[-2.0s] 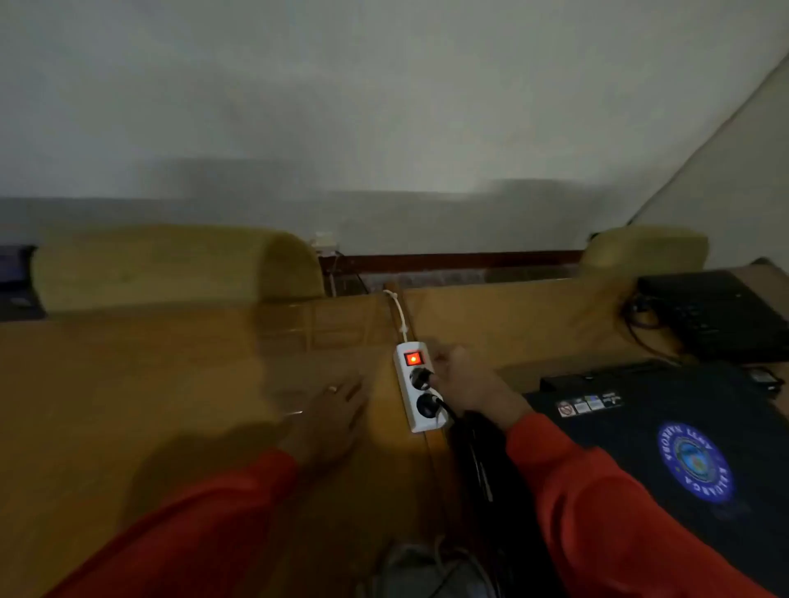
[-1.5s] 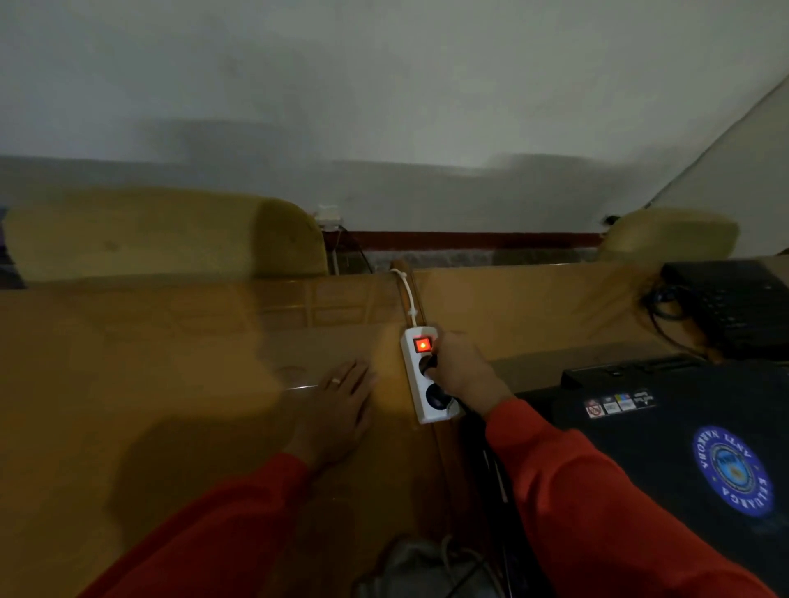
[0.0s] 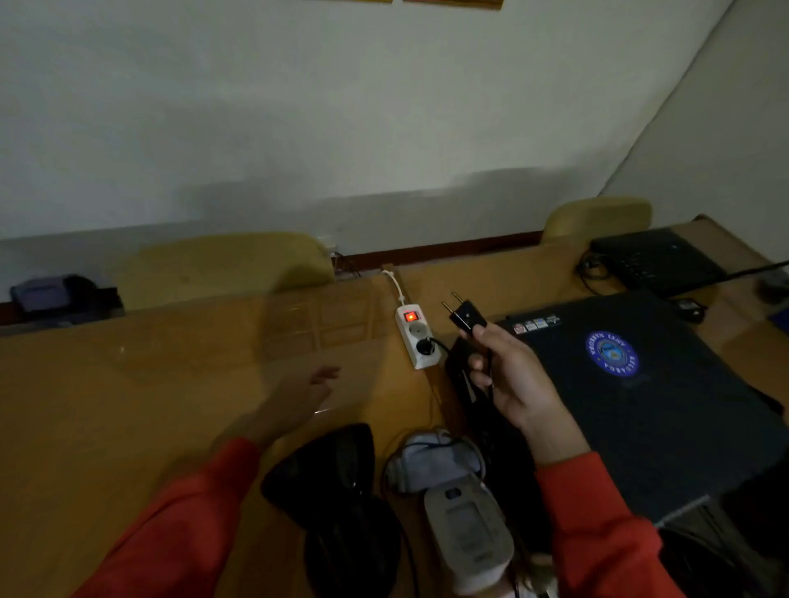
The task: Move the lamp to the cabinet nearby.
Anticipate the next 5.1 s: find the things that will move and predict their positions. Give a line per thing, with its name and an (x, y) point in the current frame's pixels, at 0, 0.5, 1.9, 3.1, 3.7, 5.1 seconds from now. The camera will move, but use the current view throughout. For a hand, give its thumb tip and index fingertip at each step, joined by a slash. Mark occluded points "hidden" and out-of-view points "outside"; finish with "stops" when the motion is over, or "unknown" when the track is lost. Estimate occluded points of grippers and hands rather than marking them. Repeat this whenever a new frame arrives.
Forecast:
black desk lamp: (339, 512) (339, 512) outside hidden hidden hidden
black two-pin lamp plug: (467, 318) (449, 425) (378, 583) hidden hidden hidden
left hand: (326, 387)/(338, 371) (303, 514)/(315, 500) outside unknown
right hand: (470, 329)/(462, 327) (449, 441)/(439, 427) outside/(376, 568) unknown

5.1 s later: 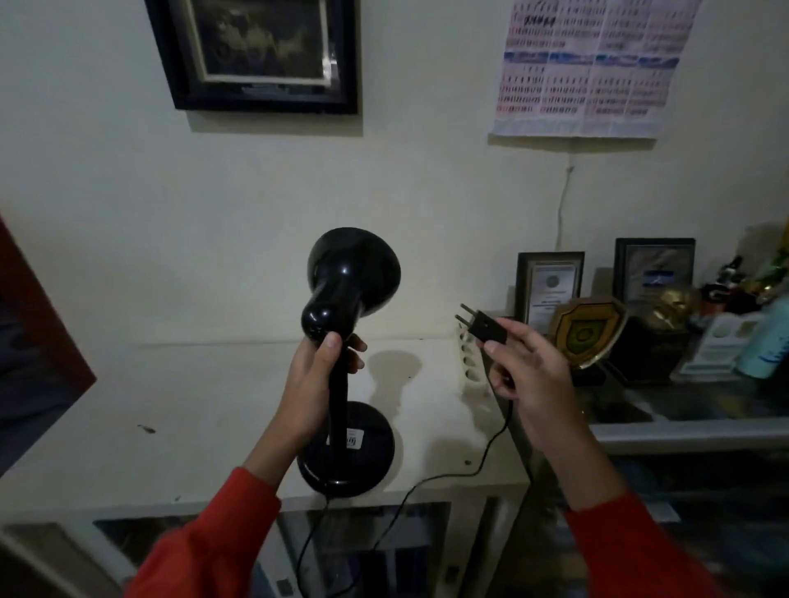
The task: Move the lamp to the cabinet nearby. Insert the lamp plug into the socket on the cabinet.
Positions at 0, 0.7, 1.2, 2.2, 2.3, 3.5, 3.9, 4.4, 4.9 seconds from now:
black desk lamp: (340, 351) (376, 312) (378, 301) (393, 310) (393, 310) (402, 333) stops
black two-pin lamp plug: (486, 329) (469, 287) (482, 213) (482, 362) (483, 363) (476, 369) (473, 368) stops
left hand: (341, 334)/(358, 328) (370, 299)/(389, 307) (375, 286)/(397, 304) (384, 301)/(401, 317) (383, 302)/(399, 321) (421, 396)/(424, 377) stops
right hand: (485, 345)/(492, 320) (470, 298)/(476, 281) (483, 226)/(494, 211) (482, 368)/(486, 355) (483, 368)/(489, 358) (481, 370)/(484, 366) (478, 366)/(481, 365) (480, 368)/(485, 365) (475, 370)/(479, 370)

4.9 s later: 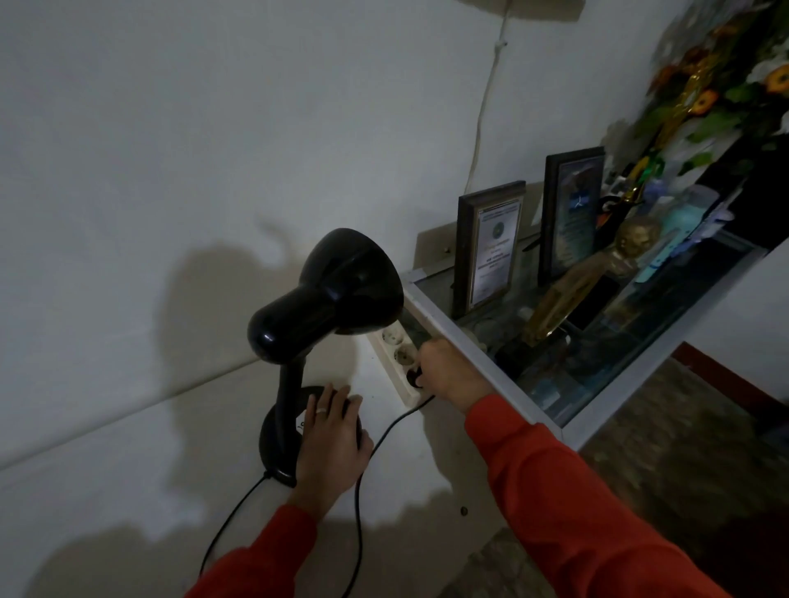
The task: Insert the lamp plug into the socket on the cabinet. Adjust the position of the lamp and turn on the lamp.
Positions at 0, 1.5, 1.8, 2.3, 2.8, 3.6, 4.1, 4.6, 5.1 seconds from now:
black desk lamp: (296, 351) (305, 369) (312, 371) (320, 372) (321, 372) (304, 404) (308, 397) (297, 409) (306, 405)
left hand: (362, 435)/(355, 402) (290, 471)/(287, 422) (288, 471)/(293, 420) (292, 475)/(297, 420) (293, 483)/(300, 424) (336, 364)/(350, 329) (334, 376)/(328, 302) (333, 375)/(328, 315) (333, 371)/(327, 315)
right hand: (422, 372)/(424, 367) (301, 492)/(352, 426) (301, 491)/(357, 438) (308, 506)/(356, 439) (320, 496)/(361, 435) (416, 339)/(420, 290) (449, 396)/(442, 373) (344, 497)/(356, 444) (338, 496)/(356, 456)

